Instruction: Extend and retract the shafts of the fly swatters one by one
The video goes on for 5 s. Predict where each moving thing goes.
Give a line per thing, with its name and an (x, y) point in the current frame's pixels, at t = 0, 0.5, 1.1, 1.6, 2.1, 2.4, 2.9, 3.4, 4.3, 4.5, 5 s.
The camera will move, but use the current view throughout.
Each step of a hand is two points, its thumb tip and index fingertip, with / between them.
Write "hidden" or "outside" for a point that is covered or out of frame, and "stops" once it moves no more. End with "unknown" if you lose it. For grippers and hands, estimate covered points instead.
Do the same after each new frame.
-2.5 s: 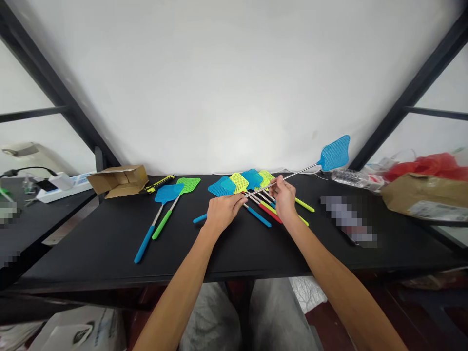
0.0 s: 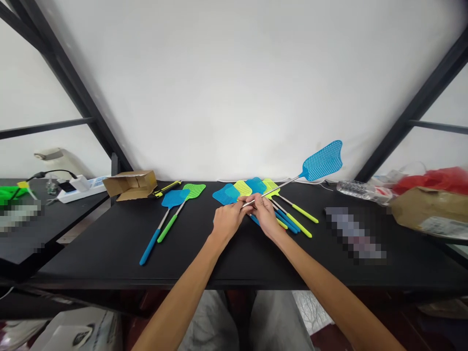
blue telescopic fly swatter: (276, 189) (277, 197) (253, 196) (232, 200) (240, 208) stops
green telescopic fly swatter: (180, 209) (180, 209) (180, 209) (180, 209) (179, 210) (205, 210) (245, 201) (257, 202) (255, 202) (255, 202) (258, 200)
left hand: (250, 208)/(244, 206) (248, 211)/(240, 217) (250, 206)/(250, 209) (236, 207)/(235, 196) (200, 204)/(193, 199) (208, 209)/(212, 199) (242, 204)/(245, 196) (249, 211)/(249, 207) (247, 209)/(245, 207) (248, 209)/(248, 206) (247, 208)/(244, 216)
right hand: (257, 197)/(247, 203) (309, 180)/(297, 177) (252, 197)/(243, 196) (249, 202)/(245, 196) (251, 203)/(245, 200) (251, 202)/(246, 200) (251, 198)/(246, 194) (272, 189)/(269, 189) (259, 194)/(252, 199) (260, 194)/(253, 201) (266, 190)/(258, 197)

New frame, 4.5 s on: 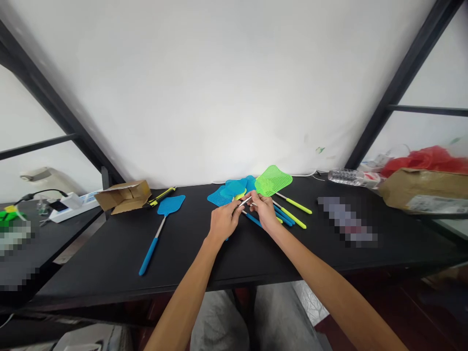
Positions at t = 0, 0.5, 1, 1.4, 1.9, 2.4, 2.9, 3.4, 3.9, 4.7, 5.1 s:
green telescopic fly swatter: (247, 200) (250, 197) (259, 194) (264, 193) (253, 197) (260, 192) (269, 187) (277, 183) (284, 186) (290, 189) (288, 183)
left hand: (242, 207)/(242, 205) (241, 206)/(239, 215) (231, 203)/(232, 204) (228, 204)/(228, 203) (234, 206)/(235, 204) (234, 205)/(233, 203) (233, 206)/(233, 203) (237, 205)/(236, 201) (228, 204)/(228, 202) (228, 207)/(223, 207) (235, 208)/(231, 206)
right hand: (251, 192)/(245, 199) (257, 188)/(251, 195) (283, 179)/(277, 185) (294, 178)/(286, 183) (244, 200)/(239, 202) (270, 182)/(265, 188) (272, 183)/(266, 186) (258, 187)/(254, 194) (286, 179)/(280, 185) (301, 180)/(293, 188) (274, 184)/(265, 192)

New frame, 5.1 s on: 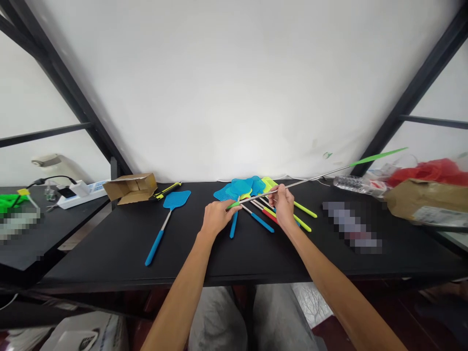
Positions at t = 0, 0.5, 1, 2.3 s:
green telescopic fly swatter: (298, 184) (297, 181) (287, 186) (263, 192)
right hand: (282, 185)/(272, 192) (263, 190)/(253, 192) (292, 181)/(282, 189) (285, 181)/(287, 197)

